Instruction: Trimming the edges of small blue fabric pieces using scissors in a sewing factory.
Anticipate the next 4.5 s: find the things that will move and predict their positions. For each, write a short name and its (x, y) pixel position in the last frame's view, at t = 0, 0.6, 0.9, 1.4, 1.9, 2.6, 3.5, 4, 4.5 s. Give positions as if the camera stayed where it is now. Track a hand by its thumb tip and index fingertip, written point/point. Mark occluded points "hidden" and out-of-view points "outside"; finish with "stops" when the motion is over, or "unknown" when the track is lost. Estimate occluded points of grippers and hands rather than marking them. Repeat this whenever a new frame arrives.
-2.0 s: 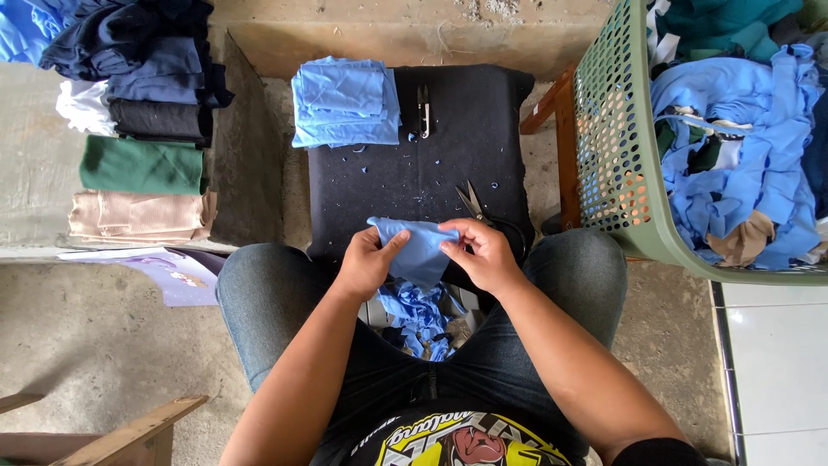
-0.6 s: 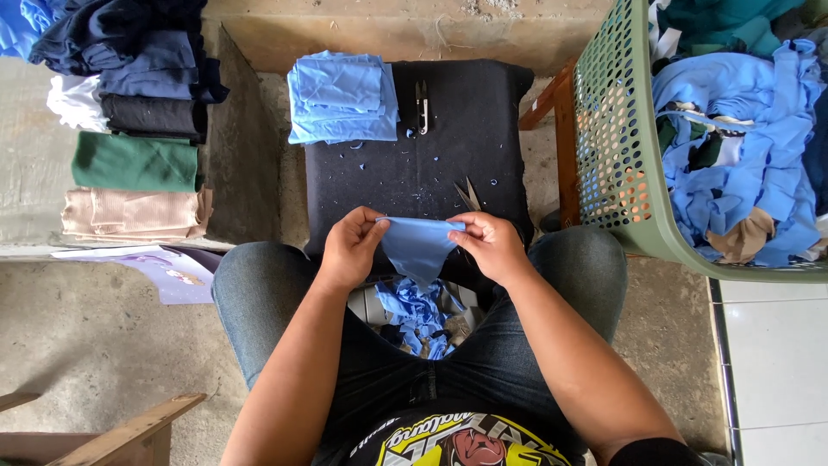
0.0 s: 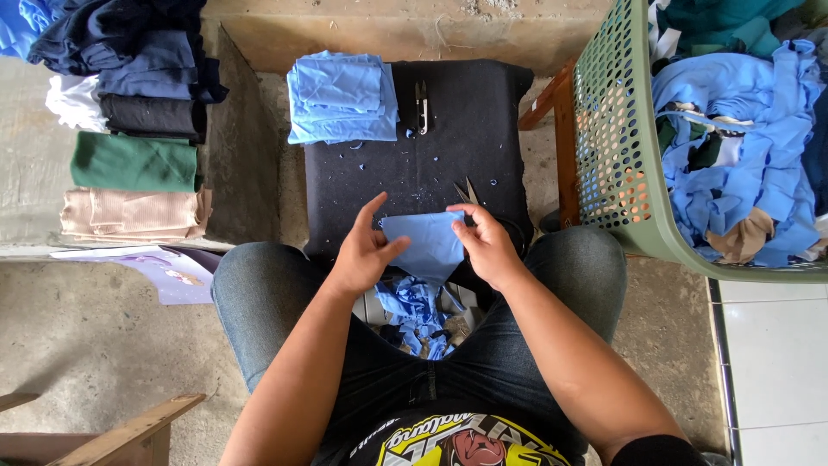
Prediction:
left hand: (403, 244)/(384, 202) (400, 253)/(397, 221) (395, 251)/(395, 223) (394, 254)/(393, 233) (392, 236)/(393, 229) (387, 234)/(405, 229) (401, 247)/(398, 232) (406, 254)/(403, 225) (401, 253)/(403, 221)
right hand: (457, 226)/(449, 210) (453, 235)/(450, 223) (447, 249)/(446, 224) (450, 251)/(447, 231) (453, 236)/(450, 229) (465, 228)/(454, 232) (444, 257)/(445, 207) (445, 253)/(448, 208) (447, 249)/(451, 210)

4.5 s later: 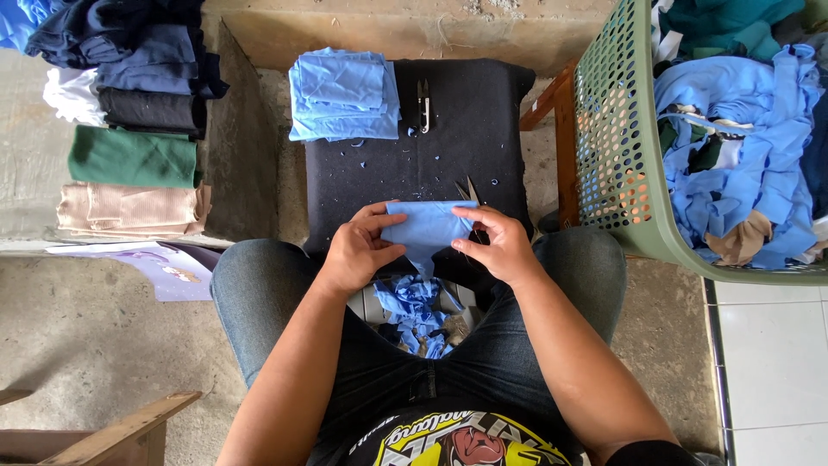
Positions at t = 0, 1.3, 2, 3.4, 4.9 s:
small light blue fabric piece: (427, 228) (435, 226) (426, 242) (443, 251) (432, 252)
left hand: (402, 251)/(405, 219) (405, 241)/(408, 231) (403, 257)/(415, 223) (432, 253)/(429, 225) (418, 236)/(426, 228)
right hand: (448, 248)/(453, 209) (454, 244)/(455, 207) (445, 239)/(449, 209) (446, 275)/(446, 205) (435, 248)/(448, 253)

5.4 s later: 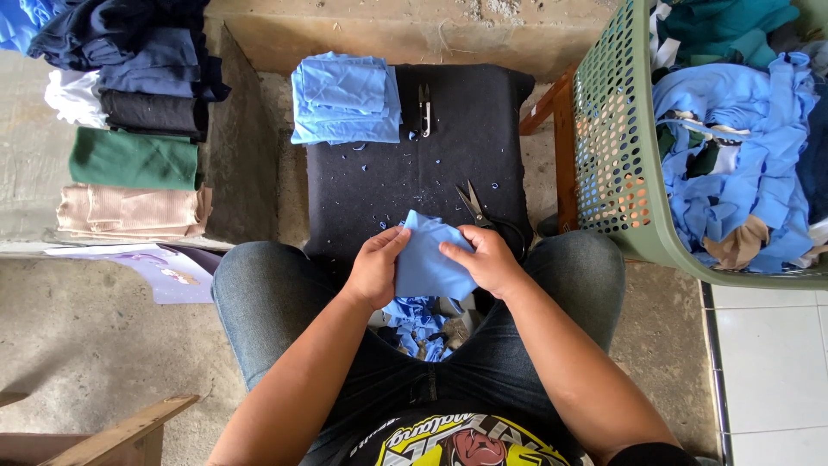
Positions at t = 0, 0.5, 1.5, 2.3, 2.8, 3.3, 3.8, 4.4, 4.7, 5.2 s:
small light blue fabric piece: (431, 258) (434, 261) (417, 246) (418, 254) (418, 249) (423, 246) (424, 269) (416, 268) stops
left hand: (409, 229)/(420, 226) (416, 237)/(424, 234) (411, 244)/(414, 210) (409, 243)/(395, 210) (401, 242)/(403, 221) (393, 249)/(394, 228) (423, 282)/(418, 246) (407, 257)/(402, 260) (422, 262)/(412, 269) (410, 250)/(406, 262)
right hand: (434, 248)/(441, 249) (447, 229)/(445, 238) (433, 249)/(437, 233) (430, 264)/(421, 244) (442, 263)/(441, 242) (464, 238)/(461, 230) (446, 256)/(437, 256) (434, 268)/(425, 222) (438, 255)/(437, 233) (436, 253)/(435, 241)

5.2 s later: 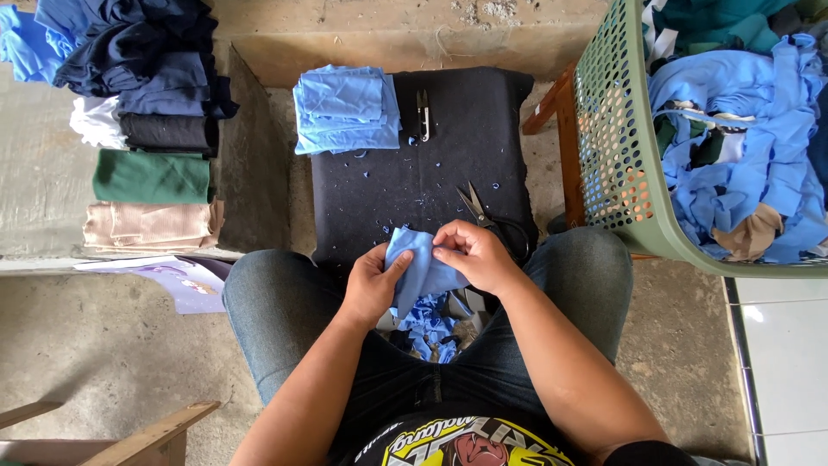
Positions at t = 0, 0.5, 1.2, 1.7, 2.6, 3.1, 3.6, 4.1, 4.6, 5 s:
small light blue fabric piece: (417, 265) (409, 261) (412, 265) (418, 259) (411, 254) (411, 255) (416, 258) (420, 273) (425, 279) (424, 283)
left hand: (409, 251)/(406, 263) (393, 242)/(402, 257) (395, 246)/(406, 269) (420, 274)/(423, 244) (418, 294)/(407, 226) (413, 300)/(410, 227) (415, 297)/(415, 228) (409, 267)/(409, 242) (415, 279)/(414, 264) (409, 274)/(408, 271)
right hand: (435, 253)/(433, 241) (427, 258)/(434, 258) (417, 273)/(427, 258) (429, 253)/(438, 238) (437, 261)/(434, 254) (442, 244)/(441, 246) (422, 257)/(432, 255) (424, 277)/(430, 268) stops

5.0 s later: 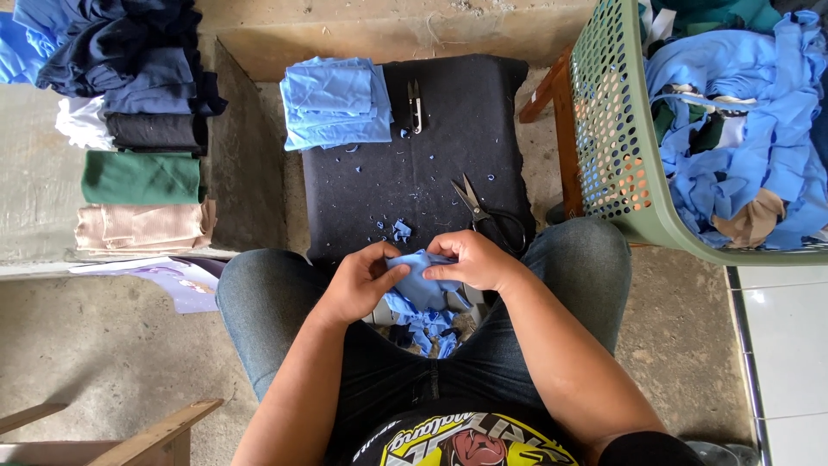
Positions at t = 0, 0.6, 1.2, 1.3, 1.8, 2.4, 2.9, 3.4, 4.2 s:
small light blue fabric piece: (418, 278) (407, 278) (406, 282) (408, 282) (405, 279) (414, 264) (409, 265) (409, 260) (411, 256)
left hand: (403, 270)/(402, 266) (400, 259)/(393, 256) (405, 269)/(399, 260) (408, 271)/(401, 261) (411, 268)/(395, 231) (417, 280)/(398, 220) (409, 285)/(402, 228) (418, 288)/(410, 240) (408, 280)/(411, 231)
right hand: (421, 277)/(424, 267) (418, 280)/(419, 264) (421, 258)/(420, 265) (420, 259)/(419, 265) (411, 268)/(412, 260) (426, 244)/(428, 218) (424, 254)/(414, 246) (421, 278)/(410, 247) (416, 263)/(420, 256)

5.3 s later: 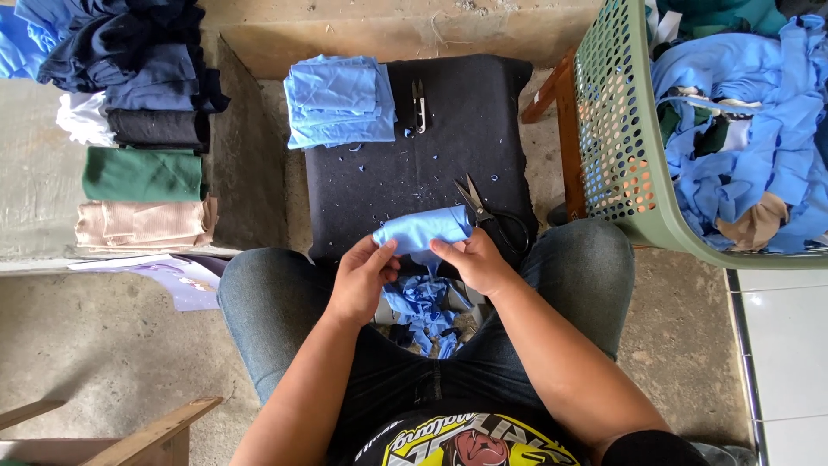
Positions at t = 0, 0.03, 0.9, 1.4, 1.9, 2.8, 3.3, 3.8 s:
small light blue fabric piece: (423, 232) (422, 231) (381, 246) (385, 249) (394, 256) (407, 254) (408, 251) (423, 261)
left hand: (393, 242)/(396, 246) (391, 242)/(393, 245) (376, 244)/(372, 232) (382, 246)/(364, 220) (389, 249)/(380, 231) (400, 252)/(401, 232) (407, 261)/(395, 227) (426, 274)/(419, 260)
right hand: (432, 245)/(428, 243) (429, 247)/(424, 243) (403, 271)/(417, 276) (415, 255)/(434, 252) (413, 248)/(413, 243) (412, 251)/(418, 233) (409, 262)/(409, 241) (432, 250)/(414, 226)

